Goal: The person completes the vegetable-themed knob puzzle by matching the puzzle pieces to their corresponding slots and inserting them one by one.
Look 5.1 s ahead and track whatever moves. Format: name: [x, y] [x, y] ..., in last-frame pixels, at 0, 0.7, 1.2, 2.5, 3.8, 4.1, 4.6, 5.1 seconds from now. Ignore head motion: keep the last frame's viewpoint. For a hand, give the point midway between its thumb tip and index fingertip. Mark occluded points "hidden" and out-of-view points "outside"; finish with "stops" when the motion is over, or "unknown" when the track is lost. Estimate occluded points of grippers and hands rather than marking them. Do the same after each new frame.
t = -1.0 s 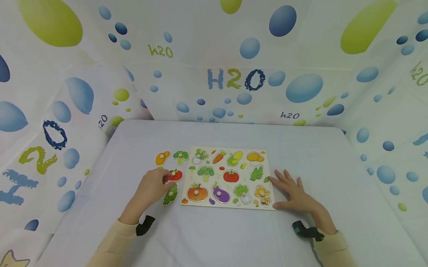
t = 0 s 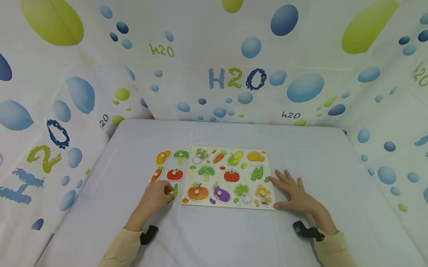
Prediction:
green pea pod puzzle piece: [173, 194] [173, 193] [174, 185] [235, 166] [258, 171] stops
left hand: [168, 194] [168, 194] [168, 187] [227, 168] [252, 169] [252, 170] stops

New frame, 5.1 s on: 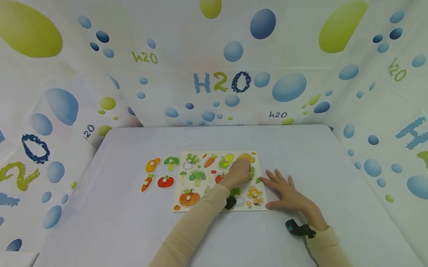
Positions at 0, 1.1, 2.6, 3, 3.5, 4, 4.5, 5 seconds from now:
red tomato puzzle piece: [166, 182] [166, 182] [166, 182] [166, 182] [166, 181] [166, 181] [165, 179] [180, 173]
left hand: [243, 174] [245, 168] [157, 178] [160, 181] [159, 180] [159, 181] [158, 179] [173, 173]

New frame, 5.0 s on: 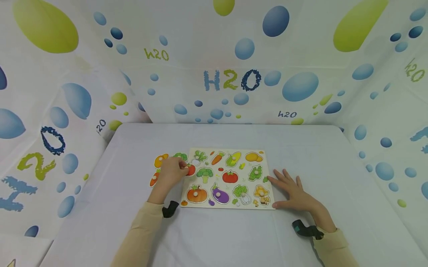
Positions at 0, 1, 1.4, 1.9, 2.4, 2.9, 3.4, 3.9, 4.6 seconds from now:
red tomato puzzle piece: [189, 170] [230, 174] [231, 176] stops
left hand: [181, 169] [222, 173] stops

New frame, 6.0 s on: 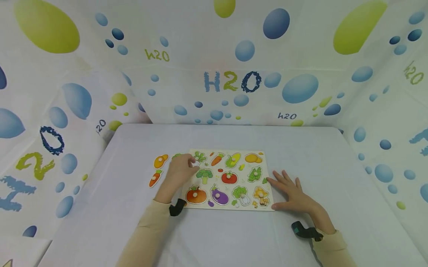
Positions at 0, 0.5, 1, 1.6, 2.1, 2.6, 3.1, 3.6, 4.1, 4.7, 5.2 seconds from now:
orange carrot puzzle piece: hidden [155, 179] [155, 178] [155, 178] [157, 176] [170, 168] [191, 160] [209, 153] [216, 154] [217, 157] [218, 159]
left hand: [191, 166] [153, 172] [149, 179] [149, 180] [151, 178] [165, 169] [185, 162] [203, 154] [209, 154] [210, 157] [211, 160]

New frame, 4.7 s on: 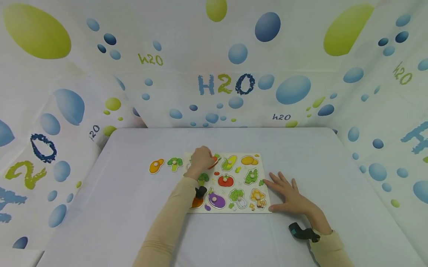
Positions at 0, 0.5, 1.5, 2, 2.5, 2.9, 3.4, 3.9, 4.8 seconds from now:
yellow-orange potato puzzle piece: [156, 165] [156, 165] [156, 165] [156, 165] [156, 165] [156, 165] [157, 165] [157, 165] [201, 148]
left hand: [206, 160] [207, 163] [206, 162] [205, 161] [174, 150] [151, 156] [151, 165] [151, 164] [194, 147]

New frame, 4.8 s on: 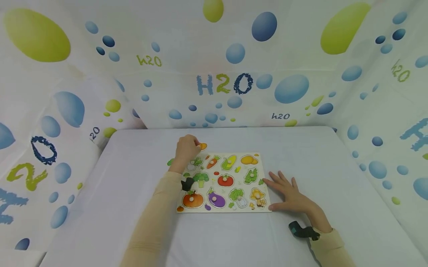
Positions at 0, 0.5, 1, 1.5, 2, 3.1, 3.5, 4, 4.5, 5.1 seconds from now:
yellow-orange potato puzzle piece: [200, 148] [233, 148] [248, 155] [251, 159] stops
left hand: [193, 147] [226, 147] [241, 153] [244, 156] [245, 158] [244, 159] [244, 158] [245, 158] [243, 158] [224, 143]

